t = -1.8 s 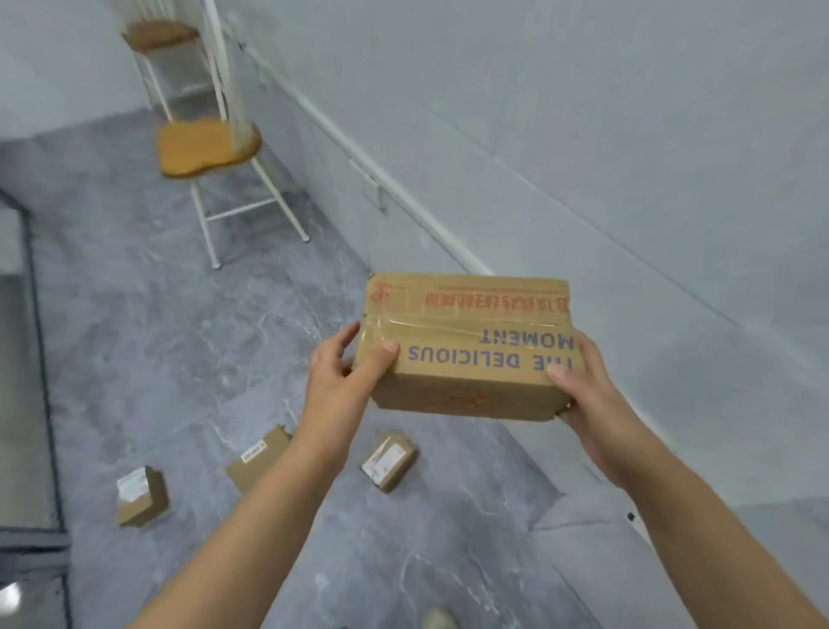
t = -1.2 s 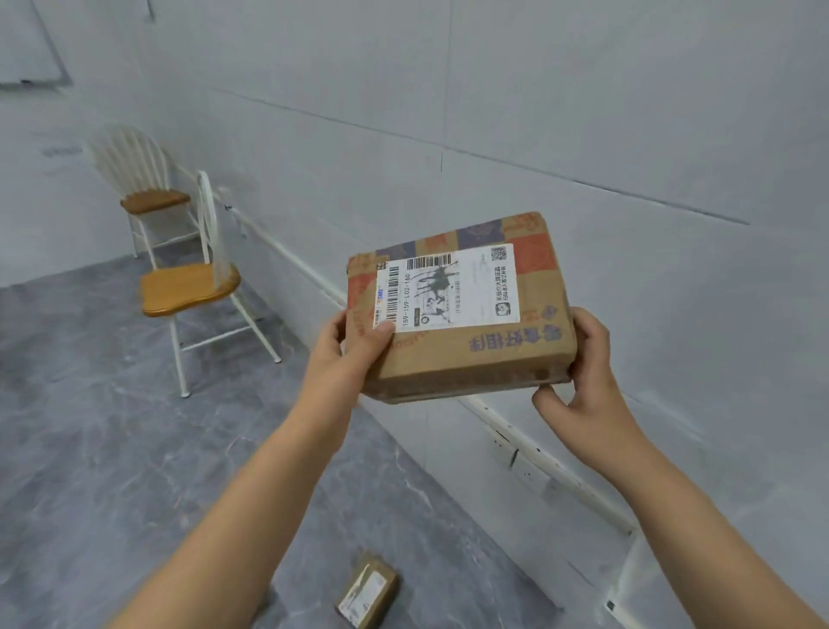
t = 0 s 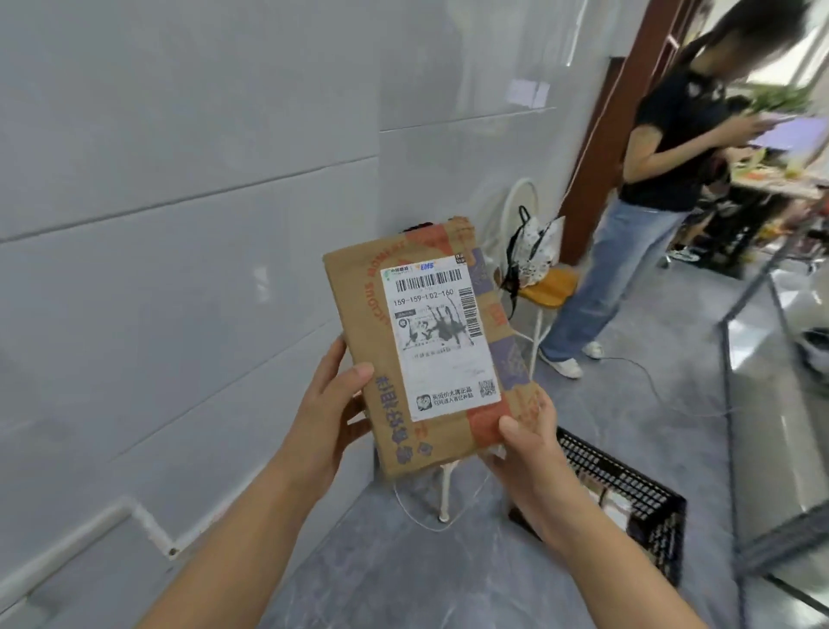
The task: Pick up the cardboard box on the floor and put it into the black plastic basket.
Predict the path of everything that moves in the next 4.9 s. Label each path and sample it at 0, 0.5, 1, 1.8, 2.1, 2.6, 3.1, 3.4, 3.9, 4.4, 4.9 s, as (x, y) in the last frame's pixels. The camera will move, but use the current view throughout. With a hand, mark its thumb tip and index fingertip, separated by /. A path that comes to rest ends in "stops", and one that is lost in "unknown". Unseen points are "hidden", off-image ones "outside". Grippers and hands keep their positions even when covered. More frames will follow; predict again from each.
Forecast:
cardboard box with red and blue print: (431, 348) (671, 313) (694, 313) (637, 410) (586, 459) (573, 464) (619, 411) (619, 411) (619, 411) hidden hidden
left hand: (376, 375)/(372, 334) (620, 299)/(614, 296) (661, 309)/(642, 298) (628, 396)/(614, 399) (579, 457)/(570, 451) (567, 465)/(556, 449) (664, 367)/(655, 356) (778, 289)/(775, 272) outside outside unknown
right hand: (494, 435)/(508, 371) (699, 350)/(697, 333) (708, 344)/(728, 344) (652, 424)/(661, 424) (598, 466)/(608, 469) (584, 475)/(596, 476) (684, 368)/(698, 369) (806, 299)/outside outside outside unknown

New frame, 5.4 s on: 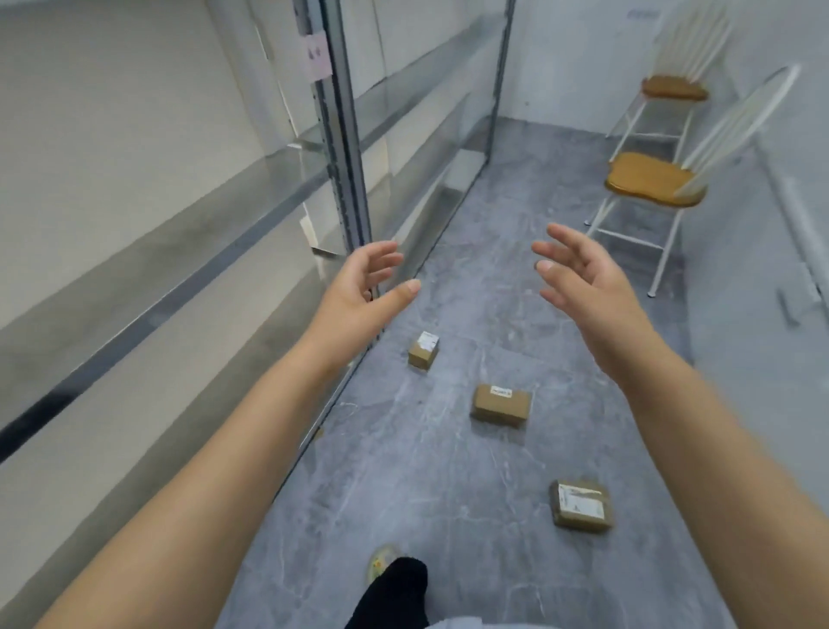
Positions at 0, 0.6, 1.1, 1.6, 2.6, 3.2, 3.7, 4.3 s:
long cardboard box marked 7786: (500, 405) (500, 405) (500, 405) (500, 404) (589, 68) outside outside outside
left hand: (422, 278)/(400, 240) (551, 236)/(549, 223) (523, 294)/(520, 288) (489, 378)/(485, 390) (540, 78)/(529, 58) outside (340, 35)/outside unknown
right hand: (541, 259)/(546, 223) (617, 262)/(620, 249) (565, 309)/(566, 300) (521, 390)/(517, 396) (636, 76)/(647, 71) (527, 2)/outside (405, 17)/outside (131, 214)/(3, 113)

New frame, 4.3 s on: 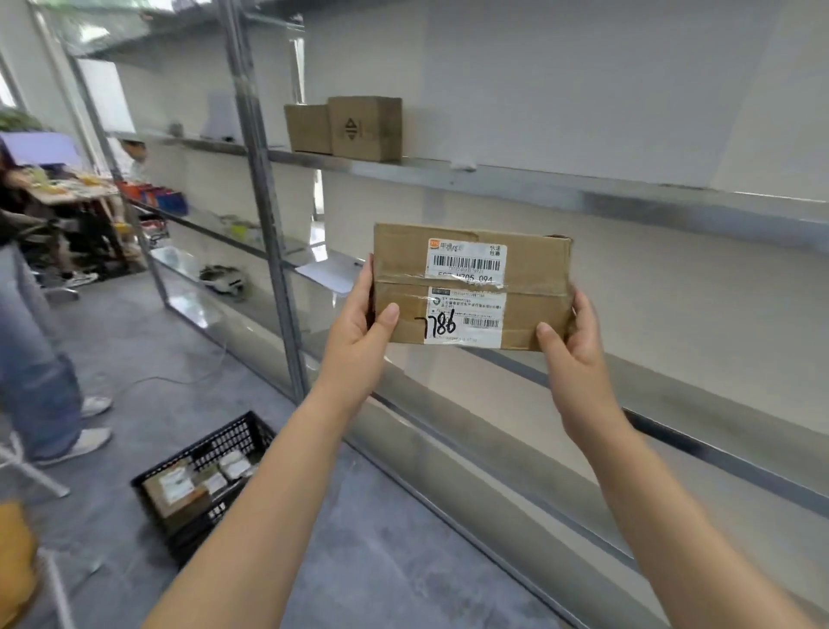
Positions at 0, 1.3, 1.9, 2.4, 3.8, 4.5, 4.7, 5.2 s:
long cardboard box marked 7786: (471, 287) (205, 228) (136, 233) (146, 293) (208, 442) (190, 406) (190, 406) hidden
left hand: (382, 309)/(368, 254) (165, 256)/(143, 224) (100, 252)/(81, 238) (110, 312)/(103, 302) (199, 445)/(192, 456) (170, 394)/(164, 402) (147, 348)/(141, 353) (116, 227)/(106, 218)
right hand: (532, 323)/(548, 274) (258, 232)/(249, 210) (189, 240)/(181, 225) (186, 294)/(183, 289) (222, 441)/(229, 434) (196, 390)/(204, 385) (172, 346)/(179, 340) (145, 233)/(146, 220)

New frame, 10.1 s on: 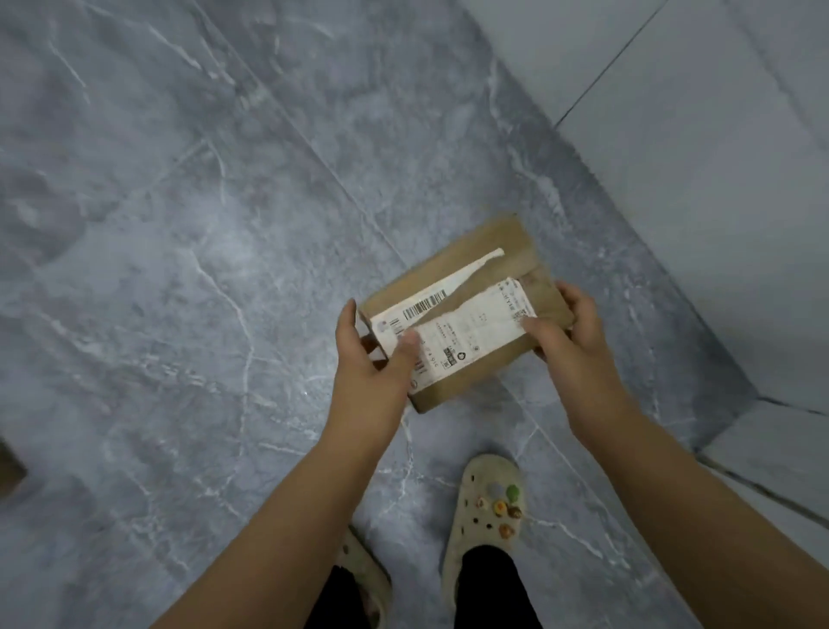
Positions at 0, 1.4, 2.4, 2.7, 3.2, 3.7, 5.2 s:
cardboard box with torn white label: (464, 313) hidden hidden hidden hidden hidden outside

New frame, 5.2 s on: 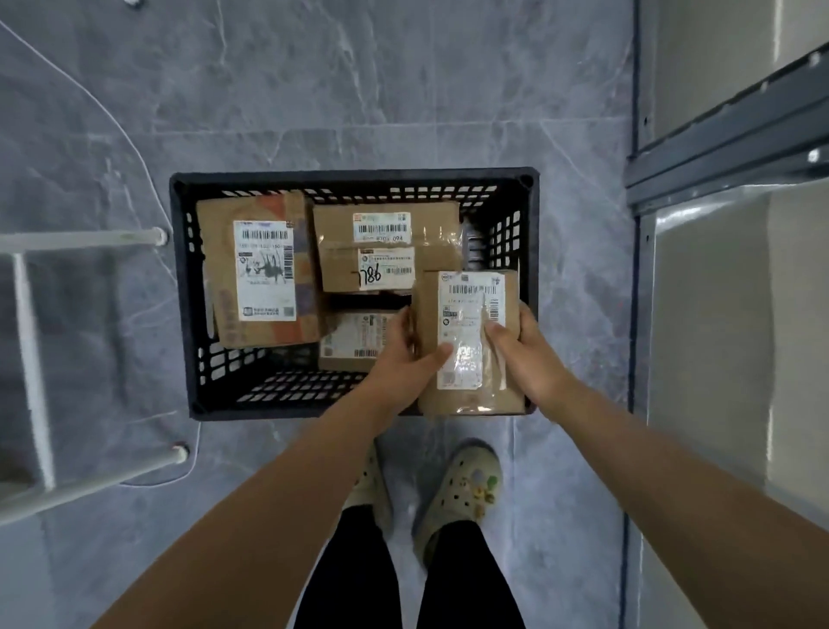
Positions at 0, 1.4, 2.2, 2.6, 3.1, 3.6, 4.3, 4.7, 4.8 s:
cardboard box with torn white label: (468, 341) (452, 341) (458, 371) (458, 371) hidden hidden hidden hidden hidden
left hand: (449, 346)/(412, 306) (407, 372)/(396, 350) unknown
right hand: (486, 324)/(494, 297) (447, 358)/(426, 293) unknown

